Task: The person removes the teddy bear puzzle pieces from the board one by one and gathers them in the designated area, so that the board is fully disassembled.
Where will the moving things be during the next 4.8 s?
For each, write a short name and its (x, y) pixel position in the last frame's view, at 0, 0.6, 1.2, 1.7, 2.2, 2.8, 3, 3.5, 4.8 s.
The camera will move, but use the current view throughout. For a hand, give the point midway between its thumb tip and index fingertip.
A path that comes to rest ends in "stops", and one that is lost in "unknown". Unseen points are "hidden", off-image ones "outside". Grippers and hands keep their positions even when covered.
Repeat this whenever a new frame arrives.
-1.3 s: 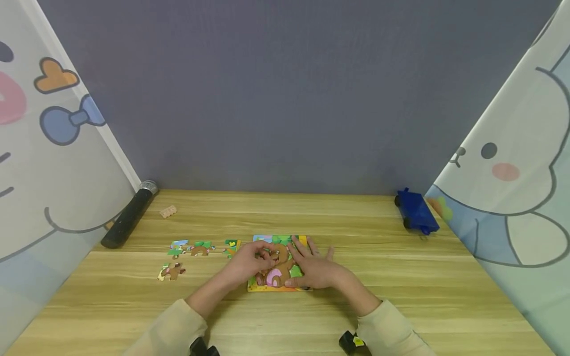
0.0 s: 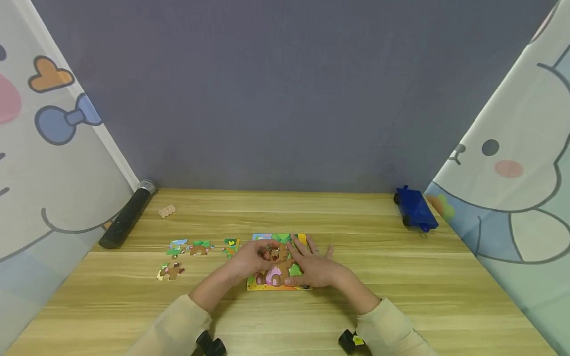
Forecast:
brown bear chest puzzle piece: (278, 261) (280, 260) (279, 259) (273, 261) (263, 264) (250, 266) (245, 266) (228, 267) (196, 270)
left hand: (276, 260) (276, 259) (272, 257) (265, 258) (254, 261) (243, 263) (236, 264) (220, 265) (185, 274)

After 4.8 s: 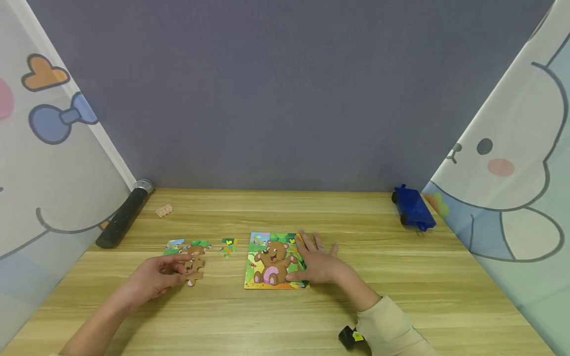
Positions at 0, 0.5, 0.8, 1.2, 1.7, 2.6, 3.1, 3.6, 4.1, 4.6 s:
left hand: (183, 273) (181, 270) (192, 267) (210, 270) (235, 273) (274, 266) (285, 261) stops

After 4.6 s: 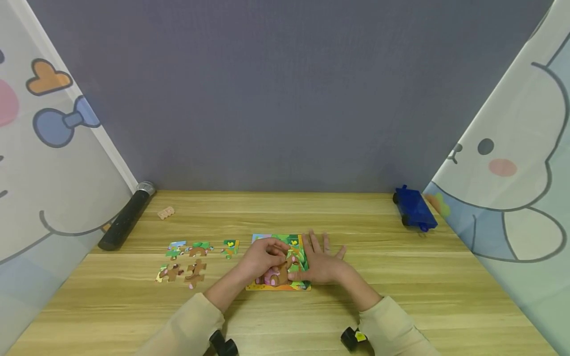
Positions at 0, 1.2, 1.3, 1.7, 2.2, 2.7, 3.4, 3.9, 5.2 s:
green puzzle piece with bear paw: (296, 260) (275, 258) (272, 257) (257, 260) (242, 265) (232, 268) (227, 269) hidden hidden
left hand: (286, 260) (262, 255) (260, 256) (246, 259) (230, 265) (220, 268) (217, 265) (236, 272) (256, 278)

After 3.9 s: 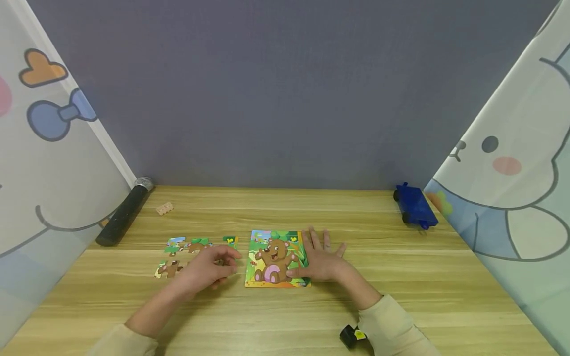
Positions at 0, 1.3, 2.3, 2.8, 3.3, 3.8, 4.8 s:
yellow corner puzzle piece with bear foot: (256, 277) (258, 276) (259, 274) (259, 275) (256, 267) (241, 266) (201, 282)
left hand: (235, 269) (256, 276) (255, 276) (255, 273) (250, 261) (236, 260) (195, 274)

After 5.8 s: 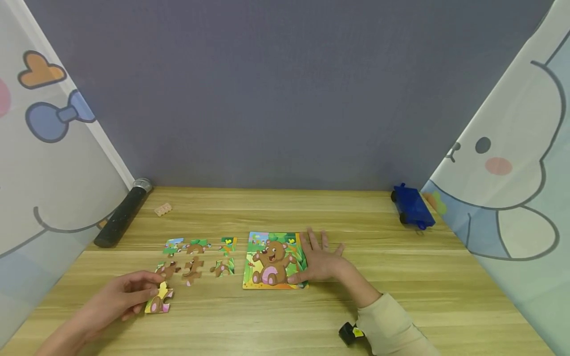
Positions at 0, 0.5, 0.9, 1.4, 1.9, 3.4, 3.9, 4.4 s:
left hand: (152, 293) (147, 292) (146, 286) (182, 278) (222, 277) (268, 277) stops

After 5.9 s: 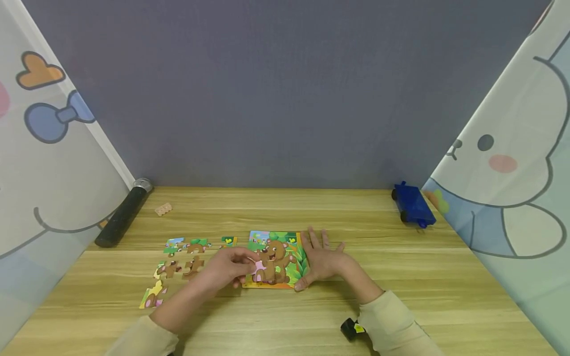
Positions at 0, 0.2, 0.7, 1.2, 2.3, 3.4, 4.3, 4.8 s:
pink belly and brown foot puzzle piece: (265, 273) (256, 274) (236, 278) (218, 283) (187, 294) (188, 297) hidden hidden
left hand: (256, 270) (247, 272) (225, 276) (206, 281) (177, 293) (205, 284) (234, 283) (259, 284)

